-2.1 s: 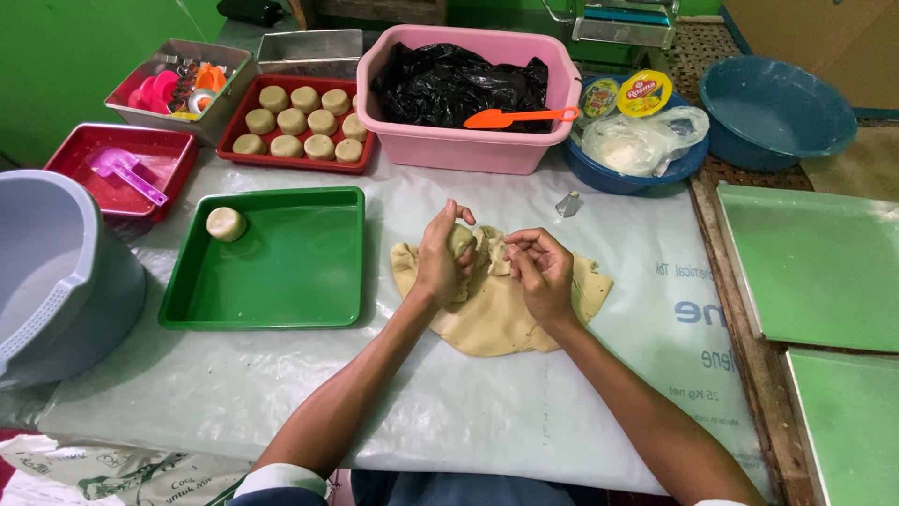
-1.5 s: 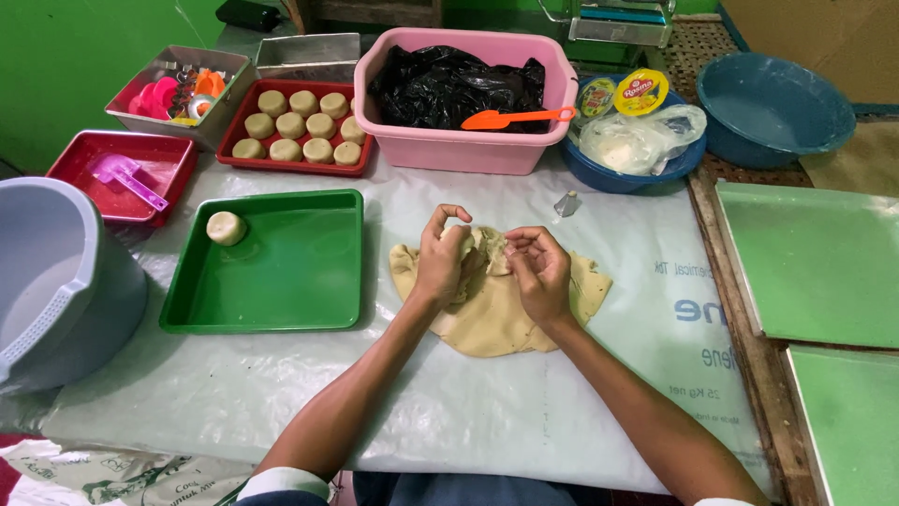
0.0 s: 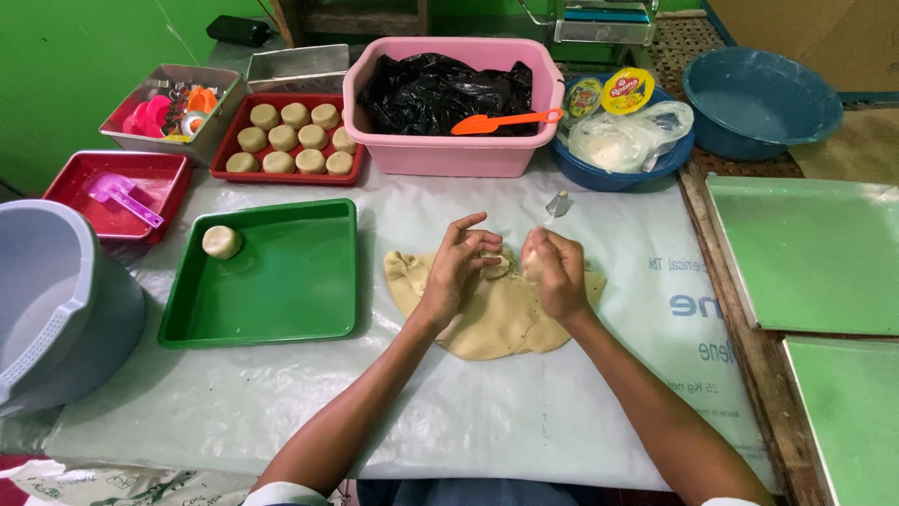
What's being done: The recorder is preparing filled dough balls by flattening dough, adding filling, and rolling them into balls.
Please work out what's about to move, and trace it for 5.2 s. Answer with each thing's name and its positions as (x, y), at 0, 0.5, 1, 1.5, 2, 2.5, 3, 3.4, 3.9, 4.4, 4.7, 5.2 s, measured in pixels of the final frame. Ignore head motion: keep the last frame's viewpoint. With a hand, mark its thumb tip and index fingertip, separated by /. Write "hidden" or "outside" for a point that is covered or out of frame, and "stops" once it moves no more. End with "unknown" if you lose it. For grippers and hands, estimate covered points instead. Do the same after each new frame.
small ball of pale dough: (535, 261) (465, 266) (447, 252) (463, 253) (458, 254) (480, 259) (477, 260) (475, 261) (473, 262) (439, 237) (439, 252) (448, 256)
left hand: (472, 237)/(484, 215) (490, 254)/(487, 208) (458, 227)/(466, 207) (480, 243)/(485, 230) (448, 229)/(469, 199) (445, 214)/(464, 209) (447, 217)/(480, 217) (448, 219)/(484, 219) (465, 228)/(483, 214) (459, 224)/(451, 188) (444, 214)/(460, 204) (466, 237)/(474, 219)
right hand: (541, 232)/(524, 264) (469, 287)/(466, 256) (497, 248)/(494, 236) (510, 253)/(503, 245) (505, 248)/(496, 240) (469, 285)/(474, 239) (525, 239)/(515, 265) (517, 238)/(516, 281) (469, 266)/(461, 223) (473, 278)/(466, 248) (477, 270)/(469, 244) (493, 265)/(489, 248)

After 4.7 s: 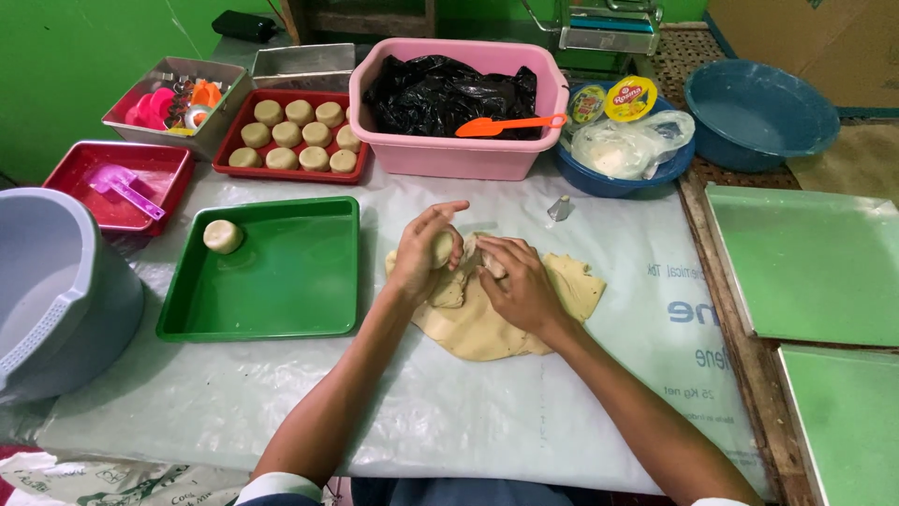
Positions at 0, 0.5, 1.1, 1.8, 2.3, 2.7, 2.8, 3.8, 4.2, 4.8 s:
small ball of pale dough: (442, 249) (451, 253) (455, 255) (479, 261) (458, 255) (466, 254) (466, 254) (453, 254) (456, 256) (434, 254)
left hand: (448, 211)/(464, 203) (469, 235)/(478, 218) (472, 236)/(480, 222) (497, 267)/(496, 252) (489, 247)/(487, 231) (500, 252)/(491, 222) (496, 249)/(490, 217) (459, 246)/(459, 210) (461, 227)/(465, 222) (424, 210)/(449, 213)
right hand: (479, 268)/(472, 242) (496, 264)/(492, 247) (500, 244)/(498, 238) (507, 236)/(503, 232) (496, 252)/(502, 242) (487, 259)/(489, 246) (488, 257)/(496, 240) (511, 250)/(512, 231) (501, 258)/(497, 248) (483, 267)/(478, 247)

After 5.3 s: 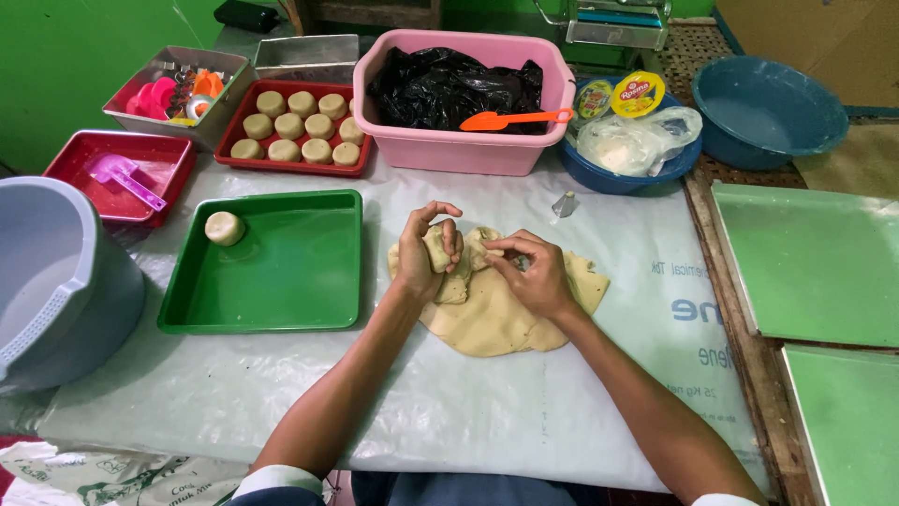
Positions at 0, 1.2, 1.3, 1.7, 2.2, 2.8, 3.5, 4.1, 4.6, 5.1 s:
small ball of pale dough: (438, 249) (442, 250) (442, 250) (444, 249) (481, 255) (486, 268) (487, 266) (456, 256) (466, 264) (490, 261)
left hand: (427, 204)/(456, 211) (444, 209)/(465, 215) (444, 210)/(465, 214) (446, 210)/(467, 214) (491, 274)/(497, 215) (486, 245)/(501, 218) (481, 245)/(498, 217) (458, 213)/(449, 211) (457, 241)/(445, 194) (465, 228)/(487, 208)
right hand: (484, 261)/(485, 246) (495, 266)/(488, 267) (496, 267)/(489, 268) (500, 256)/(496, 248) (506, 237)/(502, 226) (493, 257)/(490, 248) (477, 266)/(486, 258) (489, 267)/(487, 245) (496, 263)/(492, 242) (476, 276)/(479, 234)

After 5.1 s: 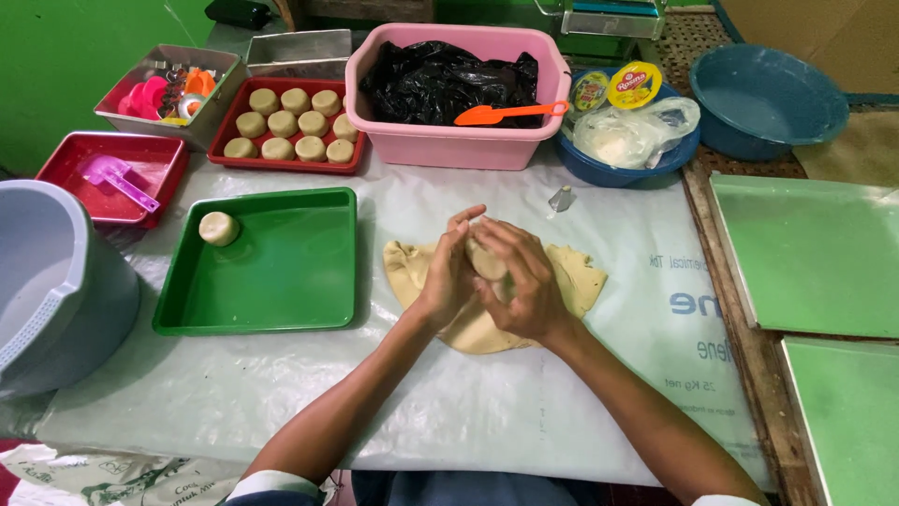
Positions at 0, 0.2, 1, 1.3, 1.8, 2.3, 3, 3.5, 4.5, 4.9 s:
small ball of pale dough: (486, 259) (496, 271) (479, 268) (484, 262) (462, 246) (479, 261) (493, 252) (504, 244) hidden hidden
left hand: (460, 226)/(482, 205) (442, 220)/(492, 211) (470, 235)/(489, 214) (513, 253)/(517, 228) (484, 228)/(488, 222) (485, 236)/(501, 222) (468, 209)/(499, 217) (474, 201)/(495, 158) (462, 205)/(439, 143) (463, 204)/(456, 166)
right hand: (472, 275)/(474, 233) (473, 265)/(474, 242) (487, 269)/(470, 259) (463, 290)/(490, 210) (508, 253)/(501, 210) (512, 252)/(507, 215) (534, 202)/(514, 242) (515, 186)/(507, 141) (474, 270)/(482, 200) (452, 291)/(472, 195)

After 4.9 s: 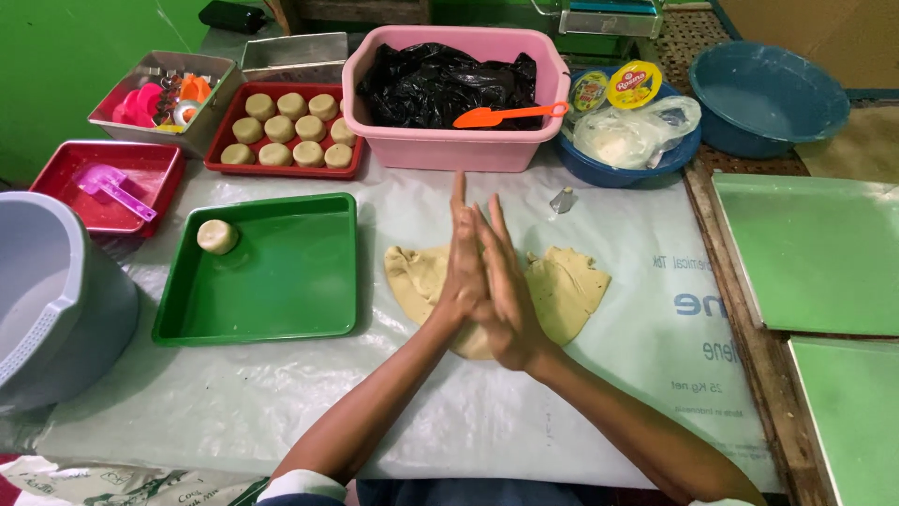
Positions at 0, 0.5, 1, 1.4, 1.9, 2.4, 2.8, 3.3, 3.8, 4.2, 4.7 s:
small ball of pale dough: hidden hidden (501, 261) (464, 254) (478, 265) (482, 252) (478, 254) (485, 260) (486, 258) (508, 256) hidden
left hand: (464, 209)/(455, 170) (468, 208)/(495, 195) (457, 214)/(515, 205) (431, 200)/(493, 213) (465, 199)/(501, 222) (457, 205)/(471, 242) (449, 202)/(460, 206) (479, 206)/(495, 193) (466, 216)/(469, 194) (439, 200)/(485, 197) (490, 236)/(490, 195)
right hand: (455, 298)/(473, 201) (498, 223)/(498, 174) (523, 211)/(508, 167) (547, 210)/(508, 198) (473, 259)/(471, 239) (485, 234)/(488, 224) (495, 233)/(485, 249) (491, 239)/(509, 233) (492, 251)/(488, 231) (510, 228)/(502, 270) (504, 244)/(499, 201)

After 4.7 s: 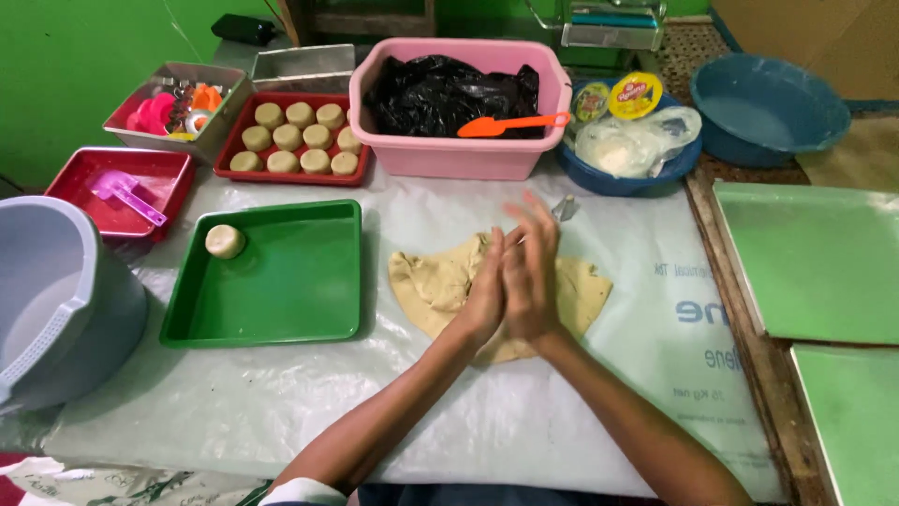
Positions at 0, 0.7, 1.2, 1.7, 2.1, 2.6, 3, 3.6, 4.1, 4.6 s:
small ball of pale dough: hidden hidden (488, 266) (485, 273) (530, 278) (480, 276) hidden hidden hidden hidden
left hand: (492, 243)/(493, 203) (507, 250)/(463, 179) (471, 218)/(431, 161) (461, 220)/(453, 172) (518, 247)/(509, 203) (437, 207)/(436, 166) (503, 264)/(492, 181) (510, 244)/(472, 183) (535, 312)/(517, 199) (567, 307)/(524, 202)
right hand: (507, 250)/(502, 208) (511, 254)/(498, 203) (484, 280)/(481, 216) (504, 272)/(483, 222) (572, 246)/(540, 194) (507, 265)/(469, 230) (526, 256)/(522, 196) (514, 254)/(481, 241) (547, 247)/(505, 213) (577, 252)/(533, 197)

